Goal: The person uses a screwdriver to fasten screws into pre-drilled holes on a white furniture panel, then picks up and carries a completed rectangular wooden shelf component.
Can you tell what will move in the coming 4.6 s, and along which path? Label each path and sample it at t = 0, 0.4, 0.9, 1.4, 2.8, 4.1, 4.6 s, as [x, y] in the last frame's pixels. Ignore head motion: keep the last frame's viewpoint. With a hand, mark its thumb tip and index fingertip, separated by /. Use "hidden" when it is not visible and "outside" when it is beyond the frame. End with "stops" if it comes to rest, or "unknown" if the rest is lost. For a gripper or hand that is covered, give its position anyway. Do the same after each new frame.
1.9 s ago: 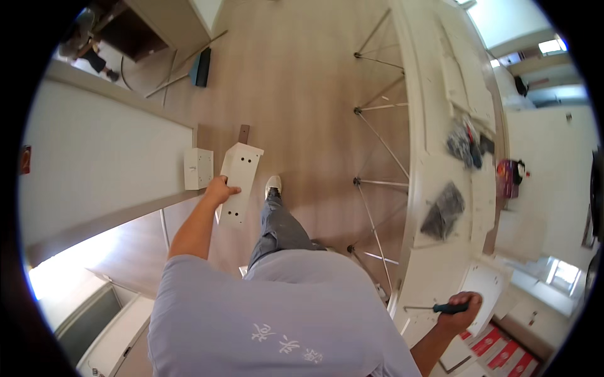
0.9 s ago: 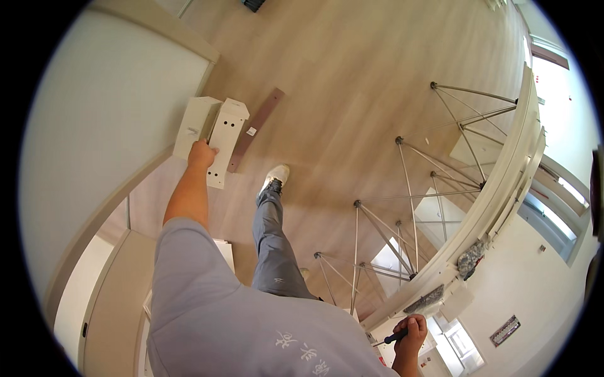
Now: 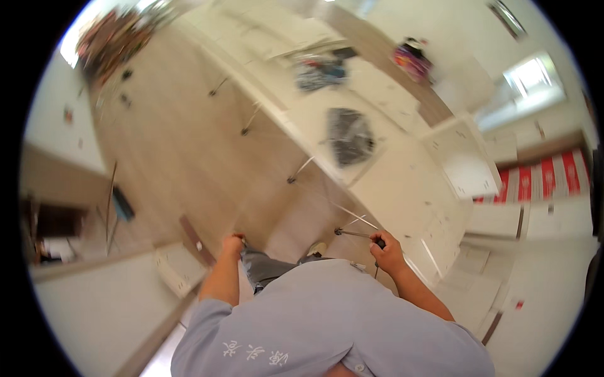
teal-handled screwdriver: [372, 239] [411, 266] [394, 222] [411, 203] [466, 198] [473, 196] [474, 198]
left hand: [240, 239]/[243, 235] [289, 214]/[290, 214] [337, 160]/[338, 164] [393, 160]/[392, 167] [475, 176]/[475, 180] [477, 151]/[478, 135] [461, 145]/[478, 134]
right hand: [373, 245]/[374, 240] [430, 250]/[426, 253] [417, 225]/[408, 225] [431, 218]/[424, 216] [464, 204]/[462, 202] [470, 199]/[472, 204] [470, 200]/[468, 196]

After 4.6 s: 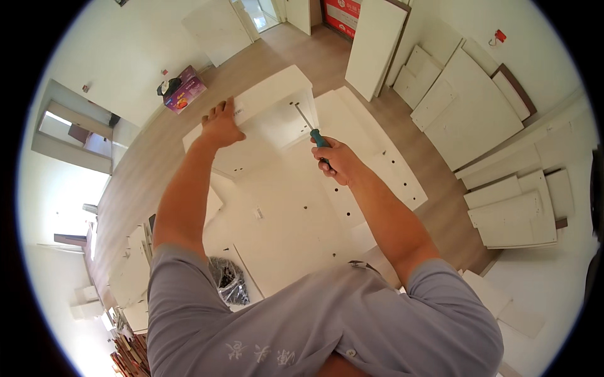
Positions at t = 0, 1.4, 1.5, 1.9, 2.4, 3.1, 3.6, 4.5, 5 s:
teal-handled screwdriver: [316, 136] [335, 242] [325, 247] [312, 272] [303, 279] [288, 276] [258, 288] [257, 248] [251, 252]
large white drawer with label: [257, 124] [259, 185] stops
left hand: [240, 135]/[228, 98] [230, 279]/[231, 275] [228, 280]/[227, 272] [236, 276]/[232, 261] [229, 274]/[228, 265] [222, 272]/[225, 268] [217, 266]/[220, 265] [175, 215]/[187, 231] [215, 188]/[215, 197]
right hand: [315, 151]/[312, 143] [334, 262]/[337, 243] [325, 268]/[328, 247] [310, 292]/[316, 272] [302, 298]/[307, 279] [289, 294]/[295, 275] [268, 303]/[262, 284] [263, 266]/[268, 250] [253, 269]/[259, 255]

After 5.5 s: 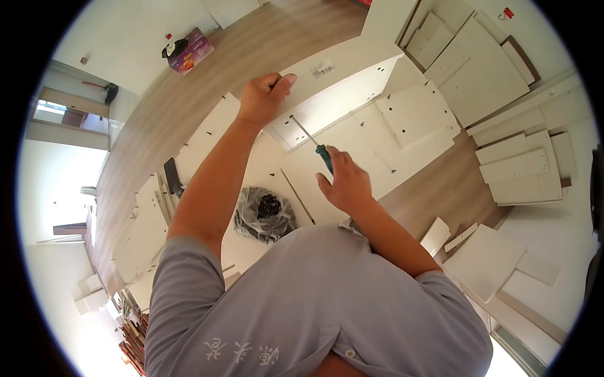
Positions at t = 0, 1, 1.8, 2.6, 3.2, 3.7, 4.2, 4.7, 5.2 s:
teal-handled screwdriver: [321, 150] [326, 192] [331, 197] [316, 161] [311, 162] [314, 159] [339, 198] [322, 196] [329, 194]
handful of black fasteners: hidden [265, 180] [278, 177] hidden hidden hidden [270, 189] [276, 187] [280, 186]
left hand: [294, 78]/[284, 94] [262, 168]/[269, 169] [286, 175]/[293, 172] [268, 76]/[270, 88] [283, 82]/[280, 91] [260, 77]/[261, 84] [266, 176]/[271, 173] [273, 173]/[282, 173] [285, 171]/[289, 177]
right hand: [321, 170]/[327, 157] [336, 213]/[333, 194] [341, 214]/[335, 199] [321, 177]/[324, 160] [316, 171]/[312, 167] [312, 183]/[313, 172] [344, 216]/[343, 202] [332, 214]/[329, 200] [342, 209]/[335, 192]

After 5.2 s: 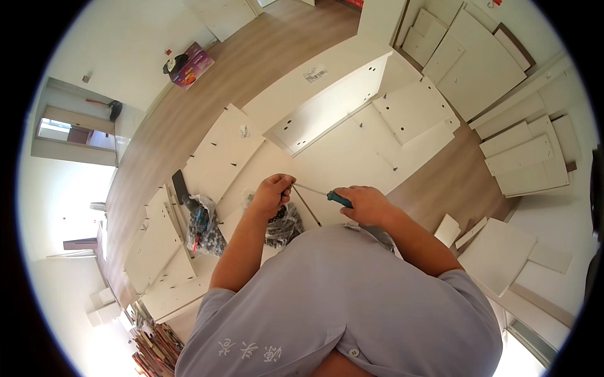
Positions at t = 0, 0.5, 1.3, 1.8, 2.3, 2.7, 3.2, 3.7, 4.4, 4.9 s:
teal-handled screwdriver: [332, 196] [333, 193] [327, 171] [344, 192] [331, 195] [331, 196] [331, 189] [323, 173] [319, 169] [328, 179]
handful of black fasteners: [285, 190] hidden hidden [247, 176] [277, 193] [282, 188] [292, 180] hidden hidden [234, 137]
left hand: [289, 176]/[293, 182] [293, 177]/[297, 186] [263, 80]/[266, 94] [242, 163]/[249, 162] [275, 179]/[282, 179] [276, 175]/[288, 180] [289, 167]/[299, 171] [273, 156]/[280, 155] [280, 93]/[282, 91] [227, 128]/[230, 123]
right hand: [346, 210]/[338, 193] [347, 202]/[341, 189] [330, 180]/[333, 175] [350, 204]/[351, 194] [341, 206]/[339, 196] [340, 207]/[339, 197] [339, 200]/[340, 188] [327, 183]/[329, 176] [320, 182]/[325, 170] [330, 195]/[331, 183]

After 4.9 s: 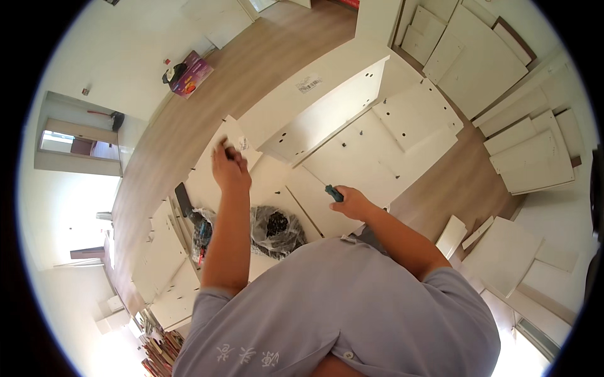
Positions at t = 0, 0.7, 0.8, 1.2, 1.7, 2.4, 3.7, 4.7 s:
teal-handled screwdriver: [329, 189] [328, 207] [331, 207] [337, 207] [339, 191] [321, 181] [368, 172] [415, 143]
handful of black fasteners: [231, 153] [287, 199] [287, 199] hidden hidden hidden hidden hidden
left hand: [224, 144]/[226, 139] [285, 186]/[291, 186] [287, 187]/[293, 185] [299, 190]/[305, 192] [304, 167]/[308, 171] [210, 125]/[217, 120] [229, 113]/[236, 106] [375, 143]/[373, 145]
right hand: [331, 206]/[333, 194] [336, 225]/[332, 210] [337, 224]/[334, 208] [347, 221]/[341, 206] [347, 202]/[344, 189] [324, 191]/[321, 186] [368, 191]/[367, 183] [432, 153]/[418, 142]

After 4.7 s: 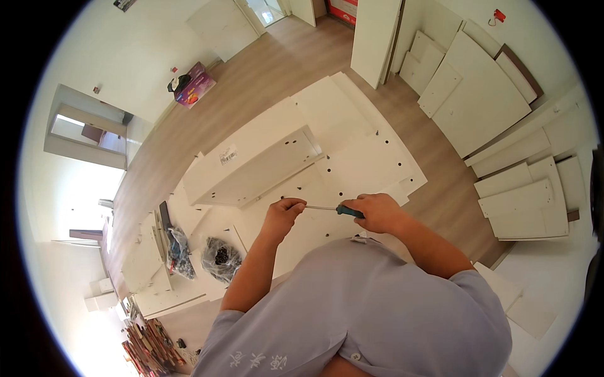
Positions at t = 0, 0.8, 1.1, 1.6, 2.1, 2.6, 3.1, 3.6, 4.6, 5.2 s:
teal-handled screwdriver: [342, 209] [323, 178] [318, 179] [317, 171] [314, 162] [313, 160] [314, 160] [333, 194] [329, 217] [328, 206]
handful of black fasteners: hidden hidden hidden hidden hidden hidden hidden hidden [281, 214] [293, 191]
left hand: [302, 204]/[303, 204] [295, 146]/[299, 146] [259, 162]/[261, 158] [237, 136]/[232, 131] [235, 136]/[231, 131] [234, 135]/[228, 130] [235, 136]/[229, 131] [219, 161]/[222, 158] [274, 202]/[285, 206] [284, 185]/[293, 190]
right hand: [358, 221]/[347, 207] [328, 192]/[328, 181] [325, 192]/[321, 185] [328, 197]/[324, 172] [325, 189]/[320, 166] [322, 173]/[320, 152] [316, 176]/[318, 166] [334, 211]/[331, 203] [343, 232]/[333, 218] [340, 220]/[336, 202]

